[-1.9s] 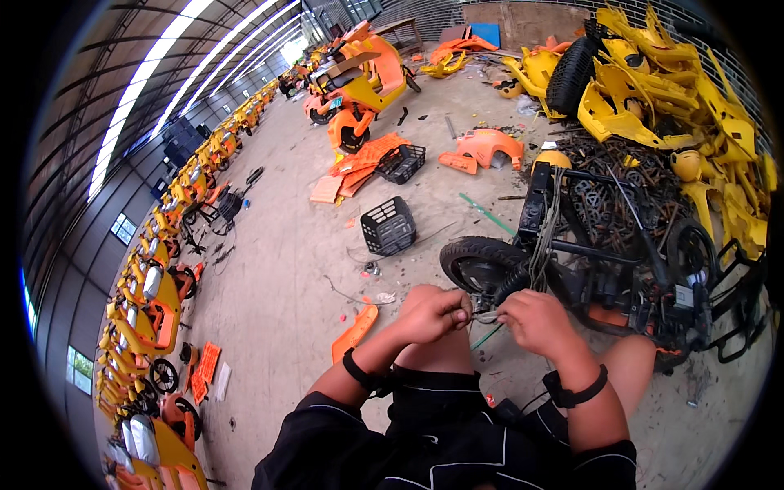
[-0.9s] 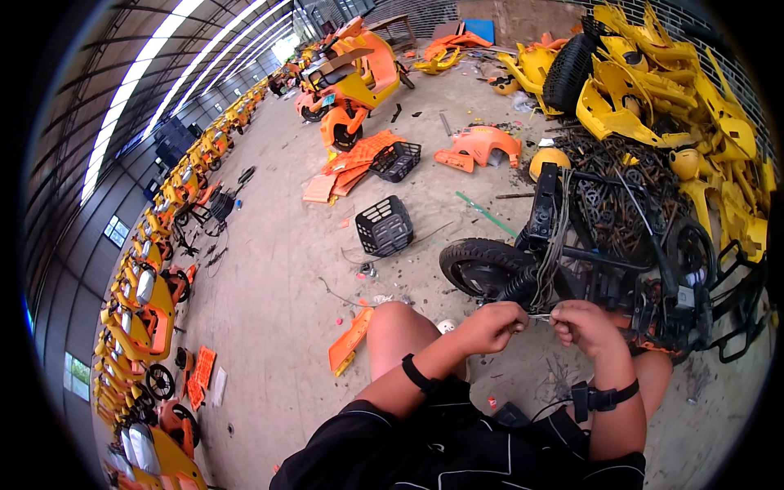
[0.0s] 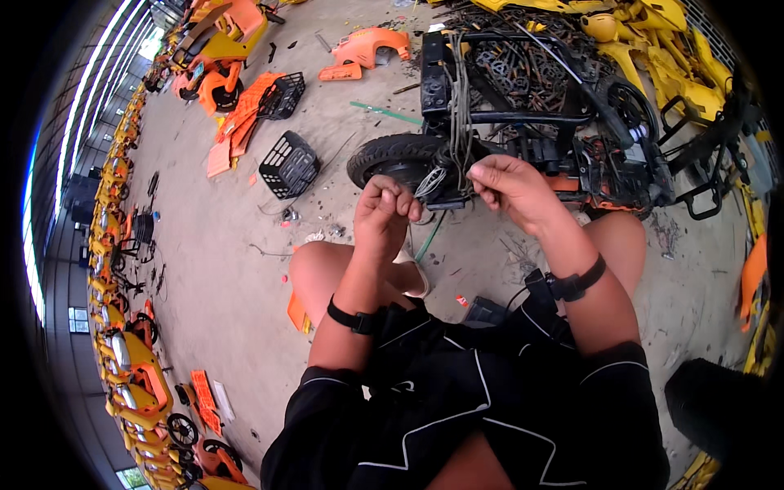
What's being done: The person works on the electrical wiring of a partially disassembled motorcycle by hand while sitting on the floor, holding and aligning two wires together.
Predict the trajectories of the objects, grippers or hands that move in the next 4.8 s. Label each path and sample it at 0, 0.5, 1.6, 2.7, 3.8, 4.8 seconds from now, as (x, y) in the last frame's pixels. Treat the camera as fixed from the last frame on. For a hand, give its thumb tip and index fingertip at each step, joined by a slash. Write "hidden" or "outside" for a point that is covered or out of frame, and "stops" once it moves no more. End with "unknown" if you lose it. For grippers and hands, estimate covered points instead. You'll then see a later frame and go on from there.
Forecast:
thin silver wire bundle: (430, 184) (461, 191) (464, 179) (473, 182) (469, 184) (446, 194)
left hand: (387, 189)/(395, 190) (418, 199)/(422, 200) (462, 214)/(467, 190) (473, 219)/(472, 199) (474, 214)/(475, 195) (434, 193)/(437, 168)
right hand: (476, 165)/(474, 176) (574, 195)/(531, 215) (473, 205)/(469, 210) (482, 204)/(476, 210) (475, 185)/(474, 175) (452, 190)/(451, 190)

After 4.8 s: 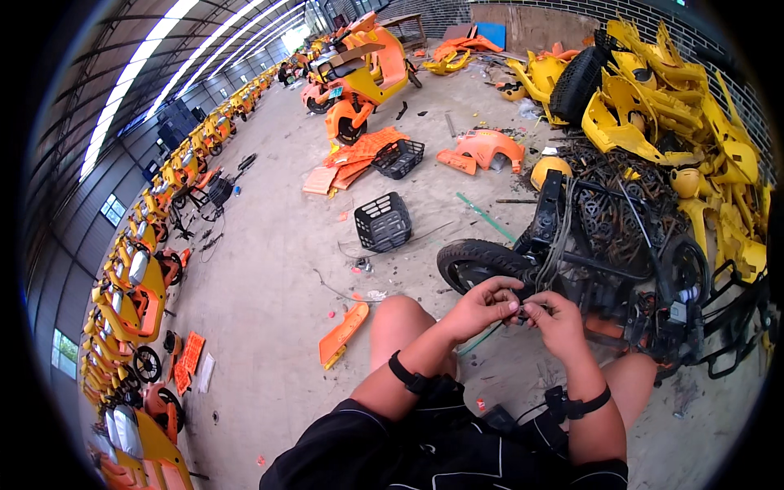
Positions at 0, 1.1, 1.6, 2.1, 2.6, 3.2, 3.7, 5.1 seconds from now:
thin silver wire bundle: (521, 307) (539, 312) (541, 317) (531, 323) (533, 326) (527, 324) (543, 326) (538, 331)
left hand: (514, 303)/(522, 284) (530, 317)/(536, 306) (523, 320)/(533, 313) (524, 328)/(520, 328) (515, 328)/(524, 324) (521, 327)/(520, 332) (531, 328)/(535, 325) (528, 334)/(529, 332)
right hand: (527, 306)/(526, 306) (550, 319)/(549, 313) (552, 311)/(548, 317) (543, 331)/(539, 312) (537, 326)/(534, 339) (540, 337)/(539, 313) (547, 330)/(548, 331) (542, 335)/(543, 338)

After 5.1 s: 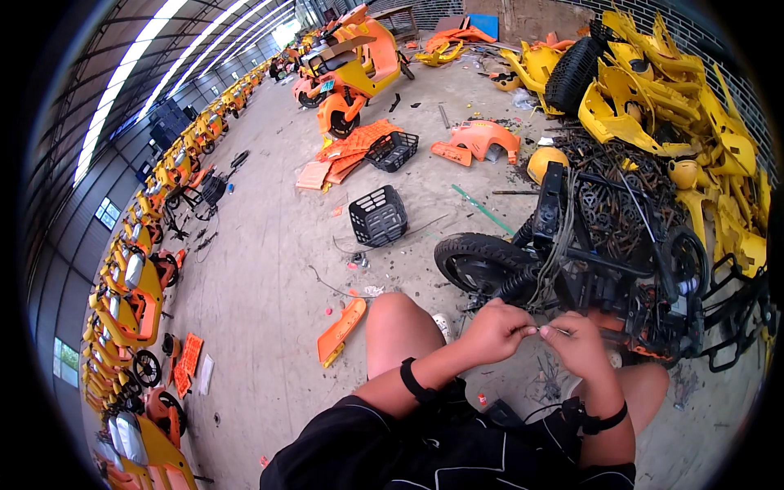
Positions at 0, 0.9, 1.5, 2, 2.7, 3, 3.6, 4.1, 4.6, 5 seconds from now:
thin silver wire bundle: (540, 328) (537, 325) (551, 338) (540, 326) (534, 322) (529, 320) (520, 324) (524, 325) (524, 317) (534, 324)
left hand: (530, 332)/(531, 330) (528, 325)/(528, 335) (536, 325)/(548, 322) (526, 323)/(525, 329) (522, 325)/(532, 310) (519, 321)/(524, 310) (513, 322)/(508, 330) (513, 325)/(516, 316) (514, 319)/(509, 318) (526, 327)/(525, 320)
right hand: (545, 333)/(545, 336) (551, 340)/(549, 316) (557, 335)/(558, 344) (551, 345)/(553, 310) (545, 316)/(538, 332) (543, 315)/(531, 327) (528, 333)/(532, 322) (537, 319)/(529, 335) (535, 327)/(534, 313) (540, 331)/(543, 327)

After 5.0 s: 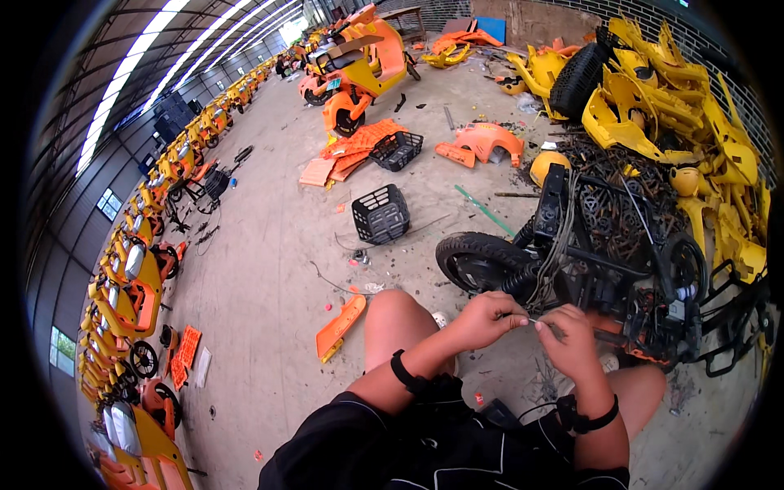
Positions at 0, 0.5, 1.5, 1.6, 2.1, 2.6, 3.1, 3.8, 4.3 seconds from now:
thin silver wire bundle: (533, 321) (542, 322) (527, 317) (526, 311) (533, 311) (538, 309) (535, 316) (538, 306) (532, 317)
left hand: (525, 324)/(524, 317) (533, 325)/(533, 313) (519, 316)/(518, 310) (519, 313)/(519, 307) (521, 312)/(524, 308) (528, 303)/(531, 299) (524, 309)/(533, 306) (523, 292)/(525, 290) (525, 303)/(530, 302)
right hand: (539, 327)/(542, 324) (552, 320)/(546, 325) (533, 316)/(530, 325) (534, 313)/(531, 320) (545, 313)/(541, 318) (548, 309)/(538, 318) (544, 314)/(534, 326) (537, 316)/(550, 294) (538, 325)/(533, 327)

